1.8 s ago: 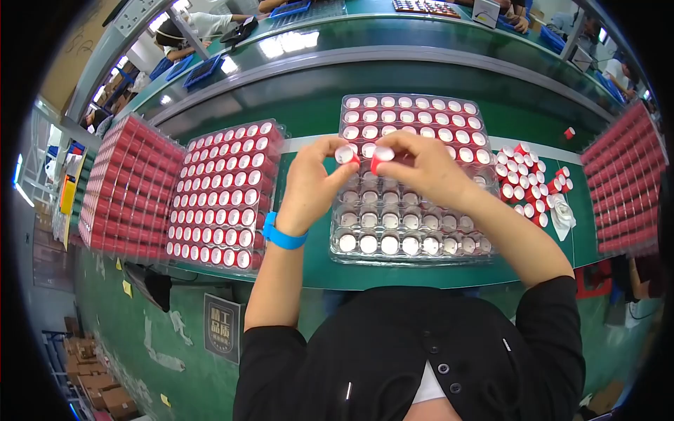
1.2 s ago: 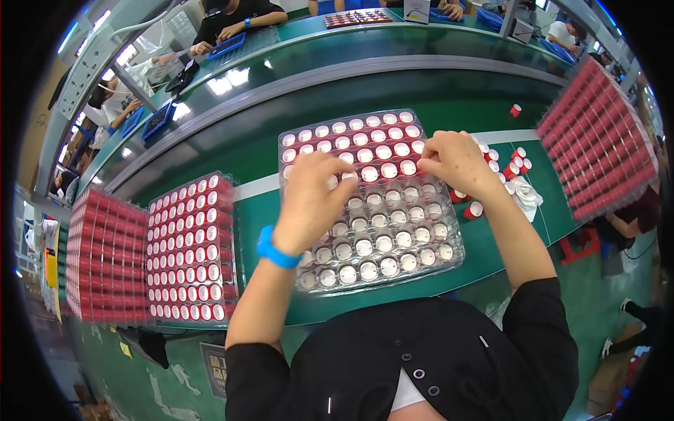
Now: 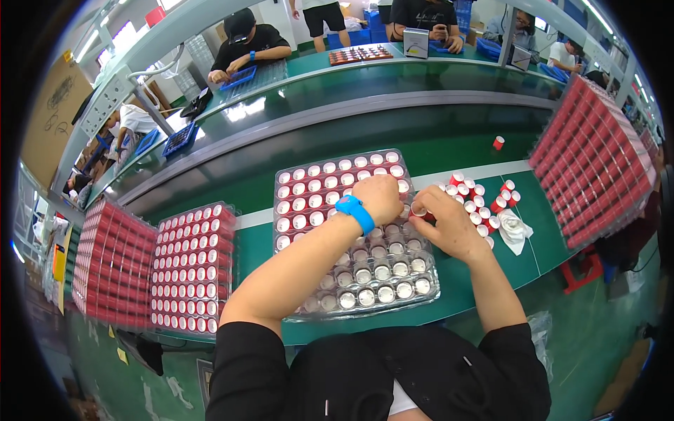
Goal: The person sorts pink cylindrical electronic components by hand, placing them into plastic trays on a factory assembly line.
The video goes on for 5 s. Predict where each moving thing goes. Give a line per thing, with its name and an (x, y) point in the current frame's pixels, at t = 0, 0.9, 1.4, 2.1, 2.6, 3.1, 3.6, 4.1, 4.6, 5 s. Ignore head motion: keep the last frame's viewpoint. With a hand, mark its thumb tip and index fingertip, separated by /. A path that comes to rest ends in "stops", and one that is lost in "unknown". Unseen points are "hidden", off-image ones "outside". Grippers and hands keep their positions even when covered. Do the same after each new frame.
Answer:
pink cylinder with white top: hidden (341, 164) (346, 168) (344, 163) (334, 167) (335, 167) (331, 165) (348, 166) (353, 172) (382, 194)
pink cylinder with white top: (420, 209) (378, 159) (378, 156) (372, 155) (365, 163) (365, 167) (362, 164) (372, 160) (397, 160) (408, 191)
left hand: (395, 204)/(387, 201) (335, 162)/(339, 147) (331, 166)/(345, 153) (352, 179)/(338, 149) (345, 179)/(330, 152) (348, 177)/(331, 152) (344, 177)/(328, 154) (352, 180)/(343, 149) (365, 183)/(349, 156) (385, 205)/(388, 179)
right hand: (417, 220)/(421, 212) (397, 151)/(378, 129) (388, 159)/(375, 137) (380, 159)/(370, 134) (383, 151)/(361, 159) (379, 153)/(358, 165) (381, 150)/(360, 153) (370, 174)/(370, 138) (400, 172)/(394, 150) (409, 199)/(408, 184)

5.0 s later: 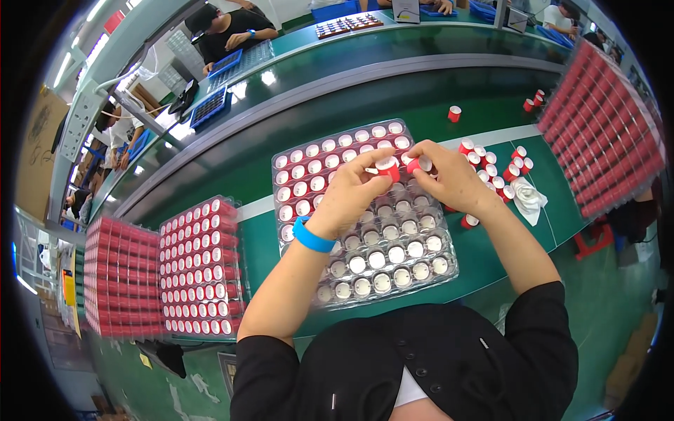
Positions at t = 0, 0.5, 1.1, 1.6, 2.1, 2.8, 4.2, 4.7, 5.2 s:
pink cylinder with white top: (388, 168) (399, 180) stops
pink cylinder with white top: (416, 163) (417, 174) stops
pink cylinder with white top: (454, 114) (454, 114) hidden hidden (407, 168) (356, 142) (357, 137) (355, 138) (362, 136)
pink cylinder with white top: (529, 105) (529, 105) (529, 105) (482, 117) (379, 152) (299, 140) (311, 144) stops
left hand: (392, 181)/(393, 152) (400, 195)/(393, 172) (280, 208)/(280, 194) (266, 211)/(273, 198) (392, 199)/(363, 146) (323, 165)/(309, 133) stops
right hand: (417, 171)/(415, 156) (422, 184)/(406, 156) (436, 125)/(434, 120) (513, 105)/(519, 105) (388, 161)/(369, 150) (360, 154)/(351, 116) (360, 151)/(350, 113) (360, 150)/(352, 112) (361, 144)/(353, 112)

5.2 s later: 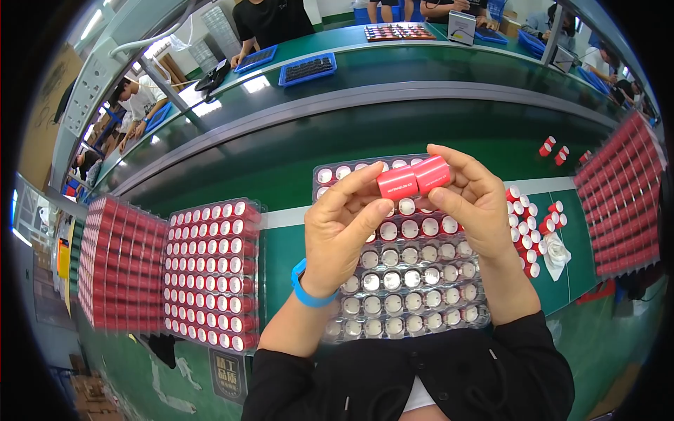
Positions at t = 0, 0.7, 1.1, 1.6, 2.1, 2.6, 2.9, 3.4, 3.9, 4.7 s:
pink cylinder with white top: (432, 175) (428, 172) (422, 170) (414, 172) (444, 196) (422, 199) (407, 201) (391, 242) (391, 255) (390, 255)
pink cylinder with white top: (397, 184) (393, 184) (391, 180) (385, 183) (412, 194) (395, 212) (377, 205) (358, 253) (372, 257) (372, 257)
pink cylinder with white top: (546, 149) (546, 149) (546, 149) (546, 149) (546, 149) (546, 149) (546, 149) (546, 149) (546, 149) (486, 143)
pink cylinder with white top: (550, 142) (550, 142) (550, 142) (550, 142) (550, 142) (550, 142) (550, 142) (550, 142) (550, 142) (492, 129)
left hand: (388, 208)/(378, 164) (390, 207)/(378, 162) (389, 201)/(379, 164) (391, 200)/(381, 163) (411, 215)/(409, 172) (375, 182)/(396, 203) (350, 181)/(380, 206) (365, 261)/(358, 240) (365, 265)/(356, 231) (366, 237)/(360, 209)
right hand: (436, 188)/(430, 147) (433, 190)/(429, 150) (426, 187)/(425, 150) (420, 188)/(419, 154) (437, 207)/(449, 177) (429, 166)/(419, 186) (417, 170)/(401, 197) (390, 255)/(392, 229) (389, 265)/(390, 241) (491, 137)/(495, 129)

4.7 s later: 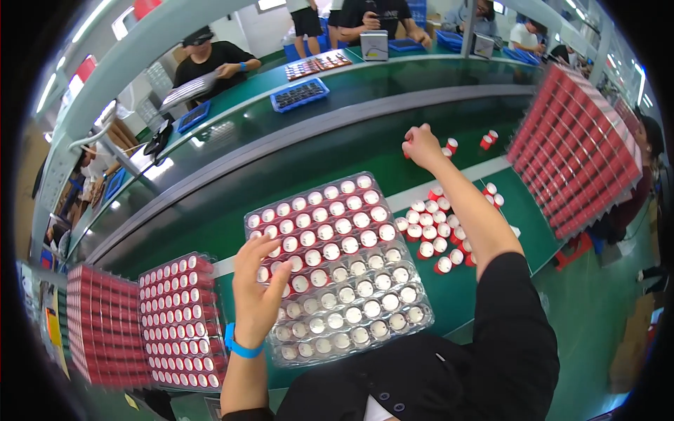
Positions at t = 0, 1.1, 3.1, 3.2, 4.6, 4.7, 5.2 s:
pink cylinder with white top: (408, 151) (292, 218) (290, 215) (291, 214) (296, 217) (298, 221) (299, 225)
pink cylinder with white top: (411, 136) (324, 204) (326, 203) (327, 203) (335, 197) (328, 206) (326, 209)
left hand: (287, 267)/(276, 244) (311, 241)/(295, 209) (299, 226)/(285, 198) (299, 227)/(284, 197) (313, 234)/(294, 206) (314, 236)/(295, 208) (319, 237)/(296, 209)
right hand: (407, 144)/(410, 135) (343, 207)/(327, 187) (338, 216)/(333, 187) (339, 217)/(334, 188) (339, 215)/(331, 184) (336, 217)/(327, 186) (334, 222)/(327, 190)

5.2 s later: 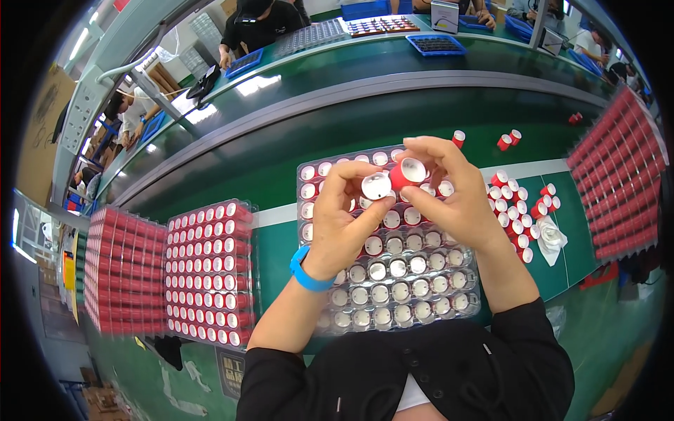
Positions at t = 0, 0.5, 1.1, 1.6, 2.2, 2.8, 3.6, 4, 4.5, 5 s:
pink cylinder with white top: (376, 186) (384, 188) (383, 208) (397, 242) stops
pink cylinder with white top: (409, 174) (422, 165) (431, 187) (418, 237) stops
pink cylinder with white top: hidden hidden hidden hidden hidden (396, 136) (357, 173) (362, 176) (358, 177) (361, 171)
pink cylinder with white top: (458, 139) (458, 139) (458, 139) (458, 139) hidden hidden (411, 161) (401, 166) (392, 171) (396, 163)
left hand: (391, 203)/(373, 167) (384, 191)/(389, 166) (364, 189)/(380, 189) (396, 250)/(392, 221) (362, 217)/(351, 196) (356, 172)/(346, 153) (339, 170)/(354, 149) (365, 189)/(358, 154) (333, 166)/(356, 159) (359, 182)/(356, 152)
right hand: (412, 190)/(413, 153) (433, 160)/(420, 144) (456, 174)/(434, 177) (416, 250)/(406, 224) (401, 152)/(412, 144) (393, 137)/(394, 132) (414, 165)/(395, 138) (410, 172)/(384, 147) (399, 187)/(386, 152) (400, 181)/(389, 139)

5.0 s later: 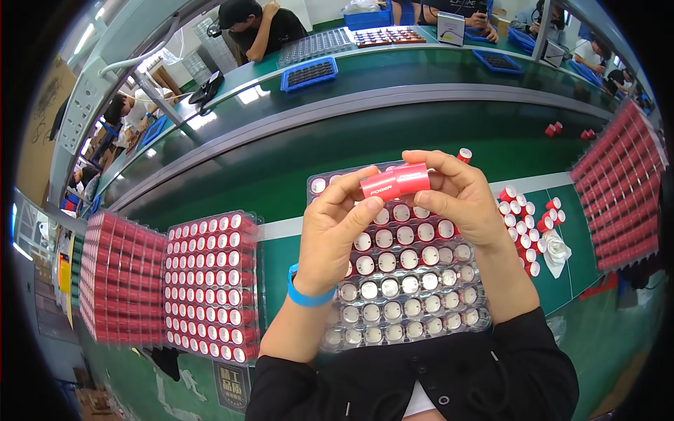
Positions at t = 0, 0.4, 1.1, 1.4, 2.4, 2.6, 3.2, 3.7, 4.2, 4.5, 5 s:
pink cylinder with white top: (379, 187) (377, 187) (388, 193) (378, 187) (388, 193) (383, 192) (377, 201) (399, 212) (415, 206) (427, 202) (445, 248)
pink cylinder with white top: (412, 179) (412, 180) (417, 174) (413, 180) (415, 188) (410, 188) (407, 202) (435, 223) (451, 214) (492, 189) (469, 251)
left hand: (377, 199)/(372, 167) (380, 205)/(370, 163) (384, 206)/(380, 169) (381, 206)/(372, 166) (394, 216)/(381, 179) (390, 210)/(376, 174) (347, 176)/(384, 200) (372, 190)/(413, 212) (392, 187)/(425, 204) (420, 197)/(430, 195) (448, 262)/(448, 228)
right hand: (417, 198)/(406, 155) (421, 197)/(410, 153) (423, 191)/(418, 148) (419, 199)/(411, 154) (412, 202)/(419, 170) (409, 207)/(417, 189) (416, 169)/(401, 201) (445, 188)/(422, 224) (466, 184)/(444, 208) (480, 199)/(484, 181) (467, 260)/(467, 235)

